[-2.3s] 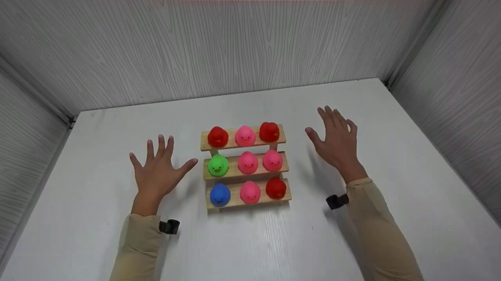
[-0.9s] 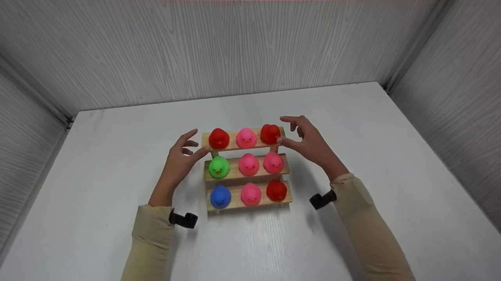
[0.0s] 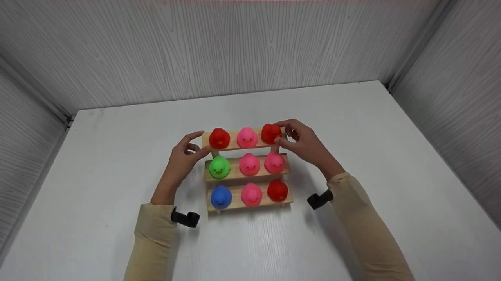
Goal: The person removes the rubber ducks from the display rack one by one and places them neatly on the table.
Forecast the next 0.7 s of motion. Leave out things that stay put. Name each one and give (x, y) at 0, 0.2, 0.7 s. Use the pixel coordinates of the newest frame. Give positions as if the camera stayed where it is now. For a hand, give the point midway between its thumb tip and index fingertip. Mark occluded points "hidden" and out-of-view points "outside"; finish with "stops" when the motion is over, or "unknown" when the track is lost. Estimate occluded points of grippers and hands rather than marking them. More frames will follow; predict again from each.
red rubber duck: (271, 133) (272, 133) (285, 127)
right hand: (271, 130) (271, 130) (284, 125)

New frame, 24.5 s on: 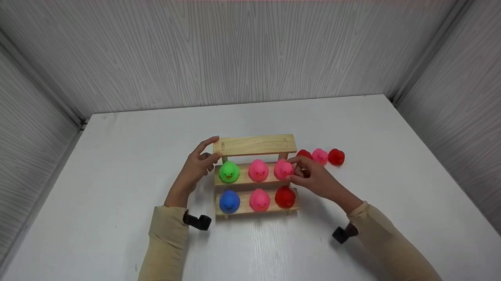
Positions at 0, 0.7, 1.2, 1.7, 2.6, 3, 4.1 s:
pink rubber duck: (283, 169) (303, 167) (315, 163) (313, 169) (310, 174) stops
right hand: (283, 168) (302, 166) (314, 165) (312, 169) (310, 172) stops

